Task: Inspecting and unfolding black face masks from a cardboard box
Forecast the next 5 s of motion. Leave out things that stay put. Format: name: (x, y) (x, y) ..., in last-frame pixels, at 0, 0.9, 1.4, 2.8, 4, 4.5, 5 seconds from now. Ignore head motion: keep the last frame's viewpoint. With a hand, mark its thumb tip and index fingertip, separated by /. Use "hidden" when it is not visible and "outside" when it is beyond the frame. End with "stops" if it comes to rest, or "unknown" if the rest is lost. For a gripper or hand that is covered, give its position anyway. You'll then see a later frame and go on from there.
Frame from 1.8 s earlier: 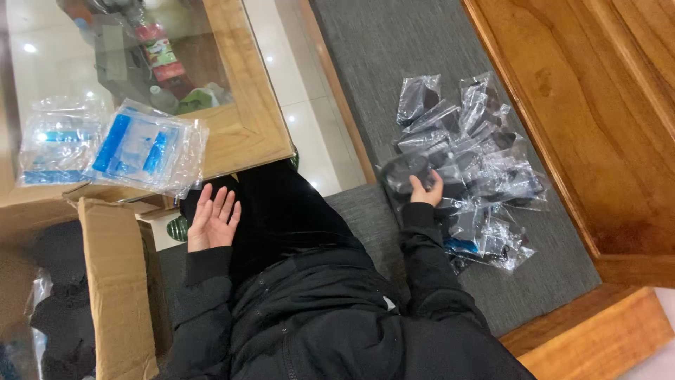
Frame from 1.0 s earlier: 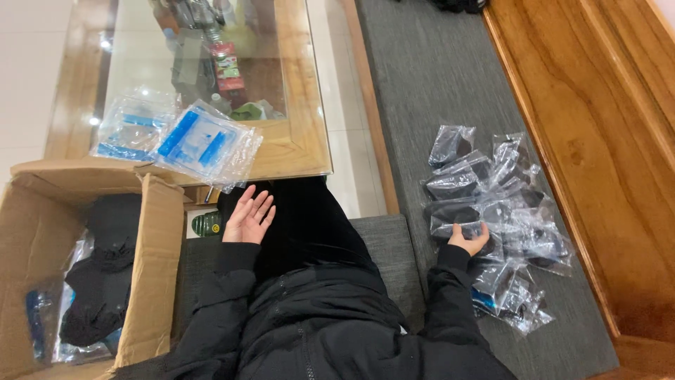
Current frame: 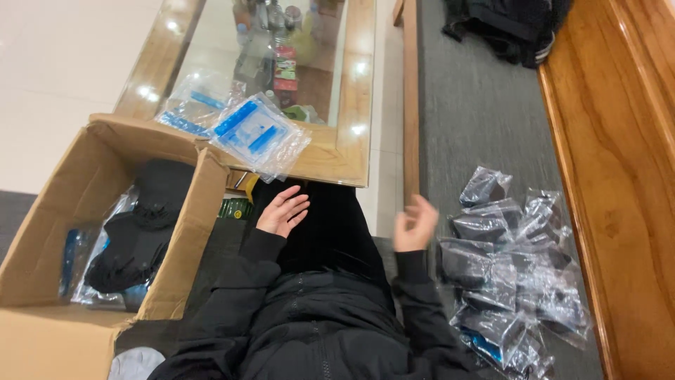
stack of black face masks: (163, 188) (163, 188) (167, 175) (162, 175) (94, 145) (264, 186) (281, 215)
left hand: (295, 201)/(298, 187) (147, 214)/(131, 206) (167, 186)/(129, 177) (152, 188)/(134, 176) (70, 129)/(73, 125) (253, 173)/(253, 152) (253, 191)/(243, 165)
right hand: (402, 214)/(418, 196) (312, 231)/(304, 225) (313, 232)/(305, 225) (314, 231)/(306, 226) (310, 230)/(303, 227) (300, 170)/(272, 181) (296, 209)/(296, 193)

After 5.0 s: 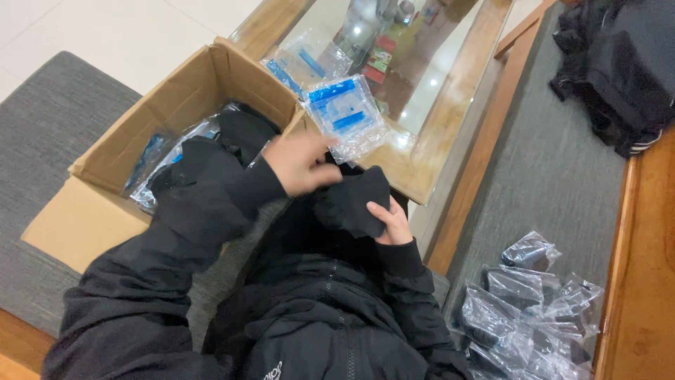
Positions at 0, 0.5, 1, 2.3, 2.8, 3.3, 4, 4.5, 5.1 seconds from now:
stack of black face masks: (353, 203) (369, 204) (370, 203) (369, 181) (386, 190) (402, 154) (398, 159) (401, 156) (358, 171)
left hand: (344, 172)/(340, 142) (243, 129)/(218, 122) (249, 137)/(216, 113) (351, 143)/(364, 124) (372, 179)/(384, 159) (394, 171)/(412, 134) (395, 168)/(411, 144) (394, 176)/(390, 148) (373, 206)/(374, 194)
right hand: (366, 203)/(371, 187) (381, 206)/(386, 197) (383, 206)/(386, 197) (379, 198)/(384, 185) (383, 198)/(395, 179) (398, 170)/(419, 149) (403, 174)/(415, 155) (401, 176)/(414, 163) (379, 181)/(387, 166)

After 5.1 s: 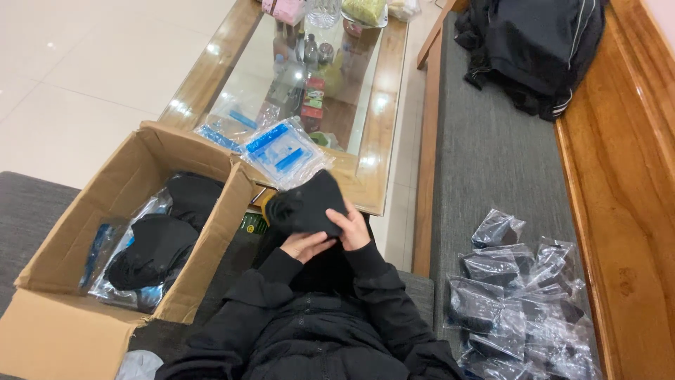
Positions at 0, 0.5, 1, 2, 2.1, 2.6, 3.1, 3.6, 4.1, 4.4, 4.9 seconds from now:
stack of black face masks: (307, 206) (308, 205) (299, 207) (294, 209) (295, 210) (295, 207) (295, 204) (295, 207) (306, 211) (336, 203) (313, 218)
single black face mask: hidden hidden hidden (305, 196) (309, 194) (360, 186) stops
left hand: (329, 235)/(330, 223) (321, 216)/(312, 208) (315, 216)/(304, 210) (319, 217)/(304, 209) (319, 219)/(306, 209) (307, 217)/(307, 208) (299, 212)/(311, 211) (300, 211)/(315, 211) (318, 217)/(309, 208) (331, 265)/(315, 234) (183, 179)/(160, 177)
right hand: (328, 210)/(332, 194) (321, 213)/(334, 198) (324, 218)/(330, 197) (321, 219)/(320, 215) (325, 216)/(325, 214) (369, 198)/(373, 198) (372, 200)/(384, 191) (362, 200)/(364, 195) (312, 226)/(330, 197) (344, 210)/(355, 195) (319, 227)/(333, 205)

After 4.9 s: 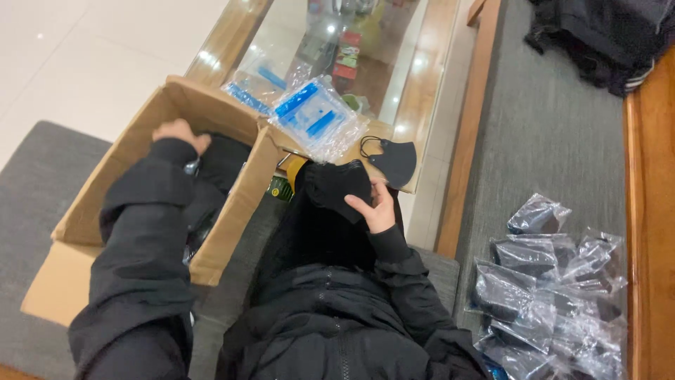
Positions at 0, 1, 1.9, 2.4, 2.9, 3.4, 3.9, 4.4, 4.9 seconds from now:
stack of black face masks: (340, 188) (341, 189) (342, 189) (349, 190) (353, 185) (336, 186) (336, 185) (338, 187) (362, 189)
left hand: (208, 136)/(186, 134) (217, 152)/(197, 142) (218, 148)/(193, 125) (347, 162)/(332, 123) (361, 197)/(359, 190) (345, 196)/(337, 185) (346, 196)/(338, 185) (348, 197)/(342, 186) (354, 229)/(340, 241)
right hand: (345, 198)/(362, 175) (344, 198)/(358, 179) (347, 195)/(361, 177) (357, 190)/(368, 176) (365, 191)/(380, 172) (368, 190)/(370, 173) (362, 194)/(371, 171) (352, 200)/(367, 173) (361, 195)/(380, 176)

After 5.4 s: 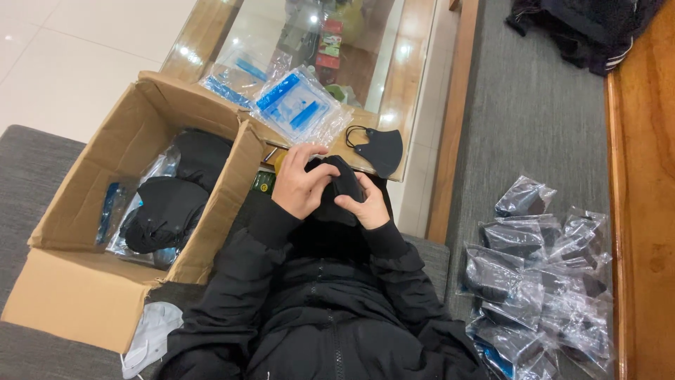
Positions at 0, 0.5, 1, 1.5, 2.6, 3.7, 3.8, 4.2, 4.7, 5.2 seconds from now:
stack of black face masks: (340, 188) (352, 179) (347, 180) (336, 182) (317, 173) (306, 168) (306, 169) (309, 171) (314, 166) (319, 168)
single black face mask: (322, 169) (209, 142) (199, 147) hidden hidden hidden hidden hidden hidden hidden
left hand: (330, 172)/(336, 173) (168, 129)/(184, 123) (189, 129)/(187, 122) (218, 98)/(194, 96) (332, 183)/(327, 169) (321, 174)/(322, 167) (320, 175)/(319, 166) (324, 177)/(320, 168) (328, 174)/(318, 162) (331, 174)/(321, 161)
right hand: (334, 196)/(345, 172) (368, 170)/(373, 166) (362, 172)/(366, 168) (351, 175)/(358, 168) (341, 178)/(356, 153) (388, 149)/(389, 149) (394, 151)/(395, 153) (395, 154)/(408, 146) (384, 162)/(393, 154) (335, 183)/(354, 157)

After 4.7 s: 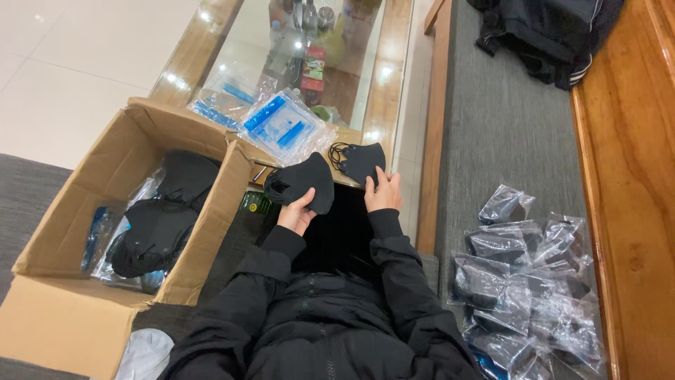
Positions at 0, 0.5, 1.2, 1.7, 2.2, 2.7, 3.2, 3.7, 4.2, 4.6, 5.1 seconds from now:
single black face mask: hidden hidden hidden (323, 176) (326, 174) (364, 163) stops
right hand: (369, 178)/(377, 169) (322, 199)/(339, 173) (326, 200)/(335, 173) (323, 200)/(326, 193) (341, 186)/(339, 181) (377, 172)/(380, 170) (369, 175)/(377, 169) (367, 178)/(372, 169) (325, 199)/(338, 171) (327, 194)/(338, 172) (330, 196)/(333, 176)

